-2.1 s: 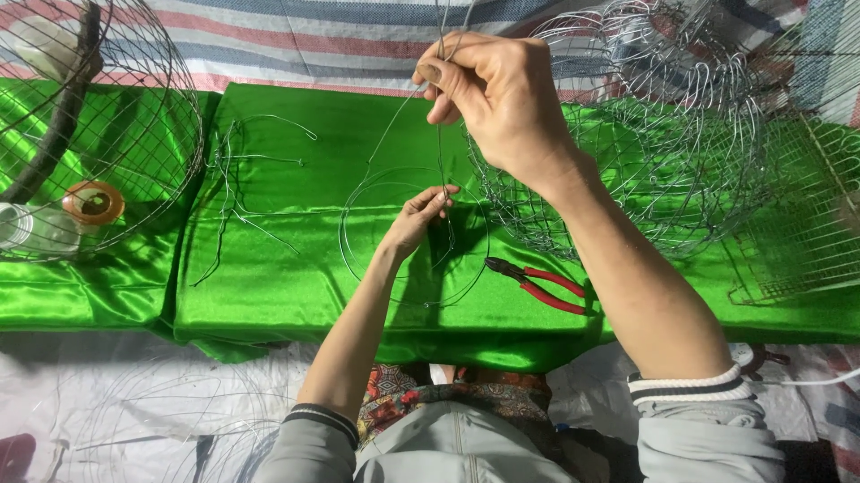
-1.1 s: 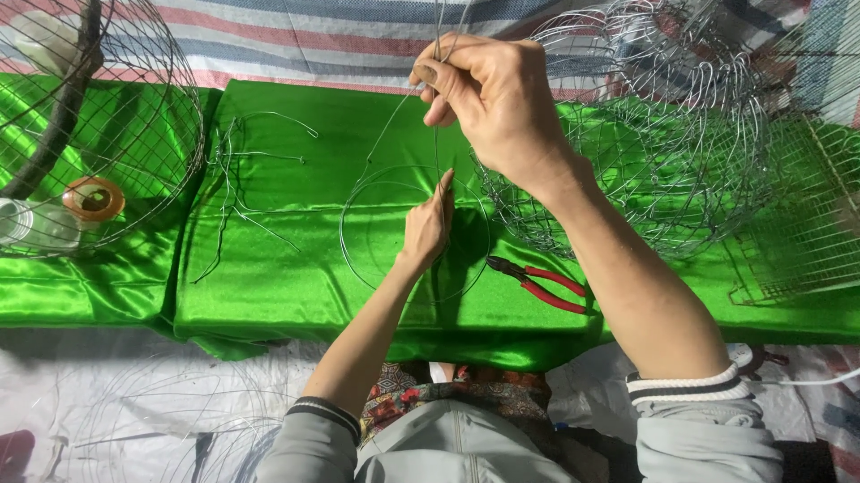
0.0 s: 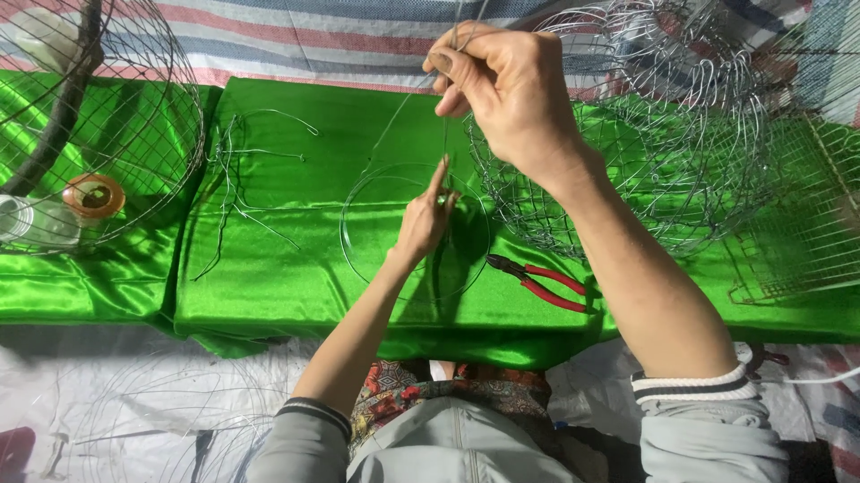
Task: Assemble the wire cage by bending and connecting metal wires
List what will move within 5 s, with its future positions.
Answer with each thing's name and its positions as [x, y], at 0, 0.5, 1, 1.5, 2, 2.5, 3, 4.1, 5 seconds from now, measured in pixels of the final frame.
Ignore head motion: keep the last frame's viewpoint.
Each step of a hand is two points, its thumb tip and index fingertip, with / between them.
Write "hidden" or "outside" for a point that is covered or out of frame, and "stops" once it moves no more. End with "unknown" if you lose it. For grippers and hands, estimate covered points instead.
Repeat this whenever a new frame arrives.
bunch of thin bent wire strands: [445, 83] [438, 99] [433, 98] [431, 97] [422, 95] [417, 79] stops
left hand: [457, 196]/[442, 157] [391, 218]/[397, 204] [362, 241]/[355, 229] [348, 244]/[344, 230] [384, 105]/[377, 64] [427, 56]/[421, 16] [404, 30]/[404, 9] [422, 37]/[394, 44] [414, 15]/[419, 1]
right hand: [432, 55]/[428, 71] [422, 82]/[421, 90] [414, 80]/[415, 90] [415, 84]/[416, 80] [406, 82]/[406, 73] [418, 75]/[419, 91] [400, 77]/[425, 105] [399, 67]/[387, 64] [403, 59]/[405, 77]

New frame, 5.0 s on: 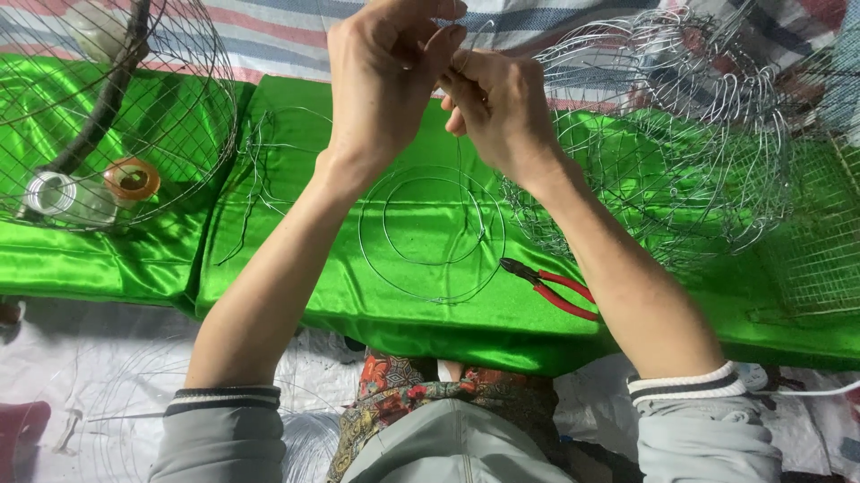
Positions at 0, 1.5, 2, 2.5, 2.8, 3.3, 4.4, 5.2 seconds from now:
bunch of thin bent wire strands: [446, 83] [440, 85] [442, 87] [453, 96] [460, 97] [444, 93] stops
left hand: [452, 29]/[458, 16] [444, 44]/[440, 40] [434, 56]/[436, 47] [445, 110]/[450, 72] [456, 119]/[464, 77] [433, 70]/[443, 49] [445, 70]/[452, 66] [451, 68]/[456, 63]
right hand: [438, 69]/[437, 86] [437, 85]/[429, 93] [440, 85]/[427, 87] [442, 82]/[450, 128] [455, 75]/[456, 119] [429, 70]/[439, 107] [440, 76]/[439, 76] [443, 80]/[452, 77]

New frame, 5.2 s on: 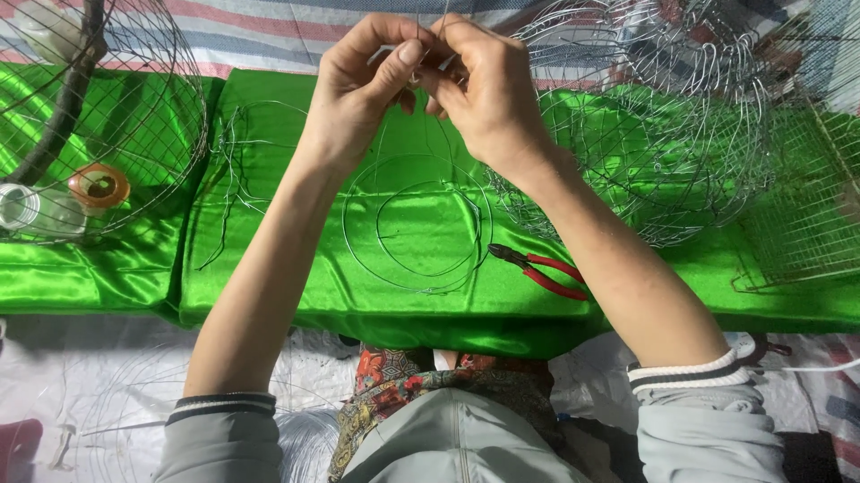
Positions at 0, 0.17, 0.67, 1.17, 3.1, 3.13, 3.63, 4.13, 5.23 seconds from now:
bunch of thin bent wire strands: [418, 81] [420, 79] [423, 77] [433, 70] [416, 120] [418, 118] [431, 114] [441, 119] [479, 135]
left hand: [417, 52]/[423, 46] [421, 52]/[423, 43] [430, 80]/[418, 53] [431, 61]/[424, 51] [403, 88]/[402, 72] [406, 88]/[406, 75] [419, 91]/[421, 87] [419, 90]/[420, 89] [472, 120]/[453, 112]
right hand: [411, 65]/[420, 61] [421, 65]/[426, 58] [415, 64]/[421, 67] [430, 74]/[418, 55] unknown

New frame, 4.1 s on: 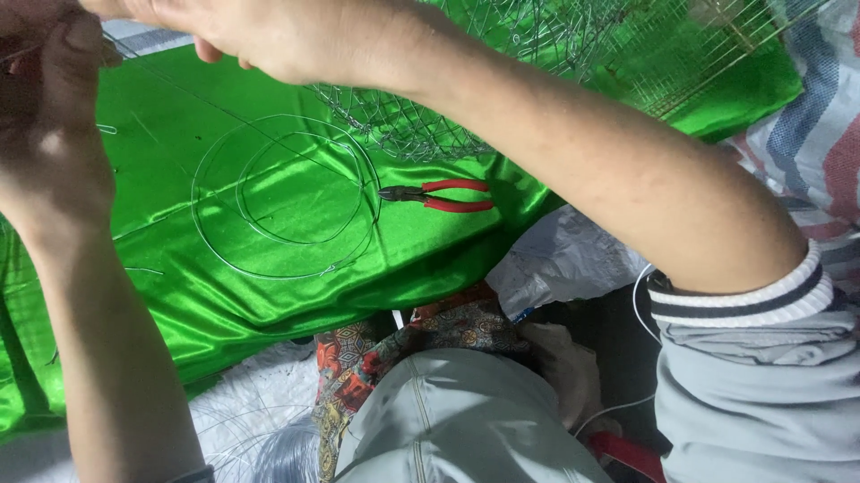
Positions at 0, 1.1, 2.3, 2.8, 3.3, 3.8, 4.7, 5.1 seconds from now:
bunch of thin bent wire strands: [121, 51] [147, 51] [139, 49] [138, 51] [144, 49] [139, 52] [143, 61] [140, 75]
left hand: [76, 20]/[79, 19] [142, 35]/[96, 31] [142, 39]/[114, 22] [149, 47]/[119, 36] [140, 45]/[109, 34] [152, 57]/[111, 44] [153, 54]/[119, 52] [138, 54]/[89, 66]
right hand: [158, 22]/[131, 13] [100, 6]/outside [147, 41]/[127, 20] [94, 8]/[97, 15] [114, 14]/[125, 15] [103, 15]/[124, 20] [123, 30]/[131, 35] [141, 84]/[137, 68]

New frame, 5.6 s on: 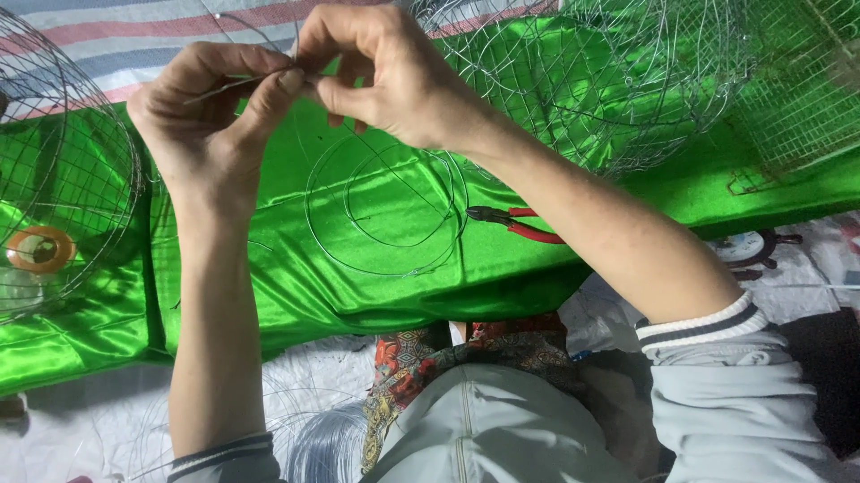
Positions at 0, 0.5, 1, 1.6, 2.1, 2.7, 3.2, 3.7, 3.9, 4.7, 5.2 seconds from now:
bunch of thin bent wire strands: [302, 81] [302, 69] [296, 68] [307, 66] [321, 56] [329, 43] [317, 52] [321, 72] [316, 75] [324, 55] [318, 57]
left hand: [301, 76]/[273, 69] [296, 54]/[279, 47] [270, 75]/[266, 45] [292, 76]/[311, 36] [322, 44]/[304, 39] [317, 19]/[284, 25] [305, 27]/[291, 18] [322, 84]/[292, 46] [312, 110]/[290, 63] [351, 22]/[304, 28] [360, 18]/outside
right hand: [298, 87]/[299, 78] [295, 83]/[306, 76] [295, 83]/[294, 80] [306, 88]/[279, 43] [300, 73]/[295, 71] [295, 76]/[313, 96] [295, 73]/[288, 77] [307, 98]/[299, 109] [304, 106]/[285, 107] [325, 77]/[328, 112] [316, 71]/[310, 87]

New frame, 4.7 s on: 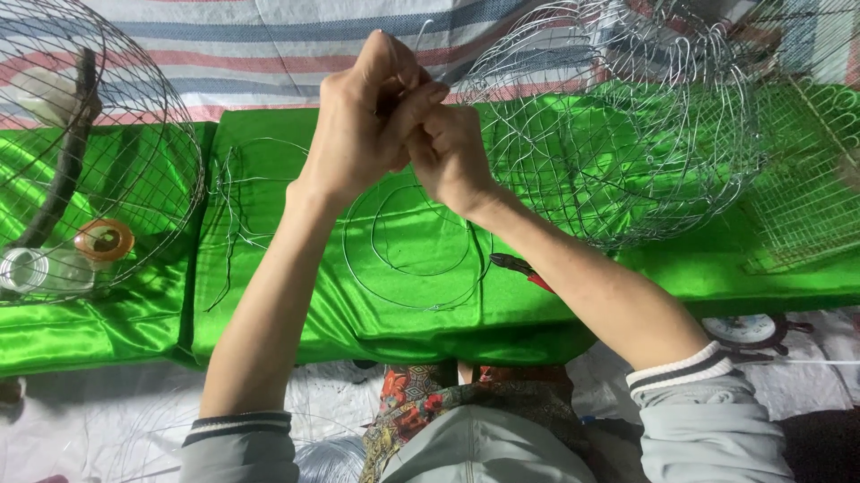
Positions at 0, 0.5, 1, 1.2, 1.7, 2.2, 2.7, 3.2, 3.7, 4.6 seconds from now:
bunch of thin bent wire strands: [408, 107] [406, 109] [393, 96] [392, 93] [393, 117] [404, 102] [408, 119] [411, 123] [394, 137] [410, 125]
left hand: [438, 87]/[404, 87] [448, 85]/[483, 67] [446, 39]/[487, 46] [442, 36]/[496, 25] [435, 116]/[465, 35] [363, 175]/[370, 157] [370, 196]/[359, 170] [348, 180]/[342, 159] [409, 70]/[436, 80] [456, 66]/[472, 104]
right hand: [401, 124]/[398, 151] [399, 119]/[389, 130] [385, 103]/[376, 128] [381, 97]/[373, 124] [393, 113]/[392, 147] [398, 101]/[383, 125] [399, 121]/[388, 148] [401, 128]/[391, 151] [384, 141]/[378, 169] [402, 133]/[393, 158]

